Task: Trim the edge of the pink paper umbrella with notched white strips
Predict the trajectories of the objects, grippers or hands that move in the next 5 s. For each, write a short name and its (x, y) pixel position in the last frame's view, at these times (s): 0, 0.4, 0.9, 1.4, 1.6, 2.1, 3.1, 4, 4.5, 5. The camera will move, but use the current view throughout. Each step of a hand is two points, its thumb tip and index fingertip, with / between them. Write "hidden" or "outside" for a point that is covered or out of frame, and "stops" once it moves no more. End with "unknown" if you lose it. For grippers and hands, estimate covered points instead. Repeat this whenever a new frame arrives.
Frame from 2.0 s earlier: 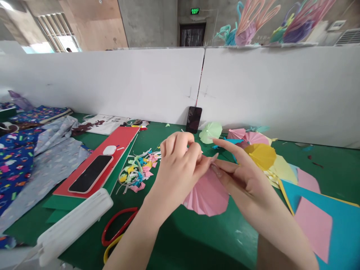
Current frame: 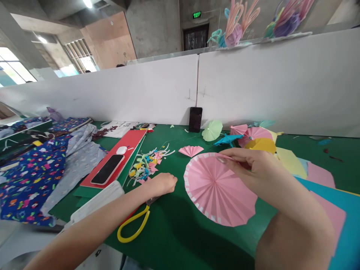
pink pleated paper umbrella canopy: (218, 187) (217, 186) (205, 190) (193, 197) (190, 199) (191, 200) (193, 204) (190, 202) (190, 202) (211, 181)
small white strip: hidden (168, 184) (182, 170) (194, 169) (195, 168) (198, 167) (199, 166) hidden hidden hidden
left hand: (178, 190)/(178, 185) (176, 181)/(176, 178) (179, 165)/(177, 179) (188, 166)/(192, 175) (189, 165)/(192, 174) (193, 164)/(194, 173) (192, 162)/(196, 168) (196, 155)/(189, 160) (194, 161)/(191, 166) (170, 164)/(163, 173)
right hand: (223, 158)/(215, 161) (222, 157)/(214, 162) (209, 162)/(202, 171) (200, 169)/(193, 178) (198, 171)/(195, 182) (201, 171)/(201, 183) (202, 171)/(197, 182) (202, 169)/(188, 171) (202, 168)/(194, 145) (214, 162)/(217, 171)

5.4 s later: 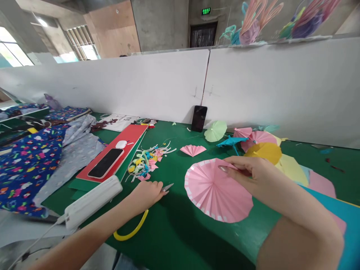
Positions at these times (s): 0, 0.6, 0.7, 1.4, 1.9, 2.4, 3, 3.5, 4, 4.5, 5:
pink pleated paper umbrella canopy: (217, 188) (216, 188) (216, 188) (199, 186) (187, 176) (172, 153) (171, 156) (170, 156) (171, 157) (171, 157) (173, 154)
small white strip: hidden hidden hidden (179, 159) (192, 143) (179, 131) (181, 135) (179, 134) (180, 135) (180, 135) hidden
left hand: (163, 193)/(158, 193) (163, 196)/(162, 193) (164, 196)/(162, 193) (174, 152)/(176, 164) (185, 140)/(188, 150) (176, 128)/(178, 137) (174, 132)/(179, 138) (174, 132)/(176, 139) (173, 133)/(177, 140) (174, 133)/(176, 140) (178, 129)/(180, 135)
right hand: (222, 166)/(219, 172) (220, 166)/(227, 181) (221, 167)/(225, 180) (208, 162)/(208, 174) (194, 147)/(184, 150) (181, 130)/(174, 133) (181, 135)/(173, 137) (181, 136)/(173, 138) (181, 137)/(173, 140) (182, 136)/(174, 139) (186, 138)/(176, 138)

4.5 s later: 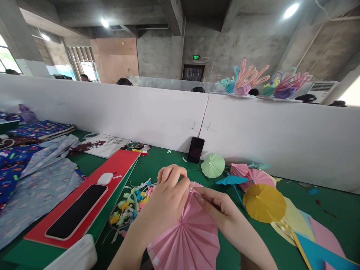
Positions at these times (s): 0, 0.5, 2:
pink pleated paper umbrella canopy: (182, 227) (184, 221) (189, 213)
left hand: (184, 186)/(186, 196) (189, 182)/(190, 189) (177, 179)/(180, 186)
right hand: (195, 195)/(183, 195) (199, 196)/(186, 193) (200, 192)/(194, 202)

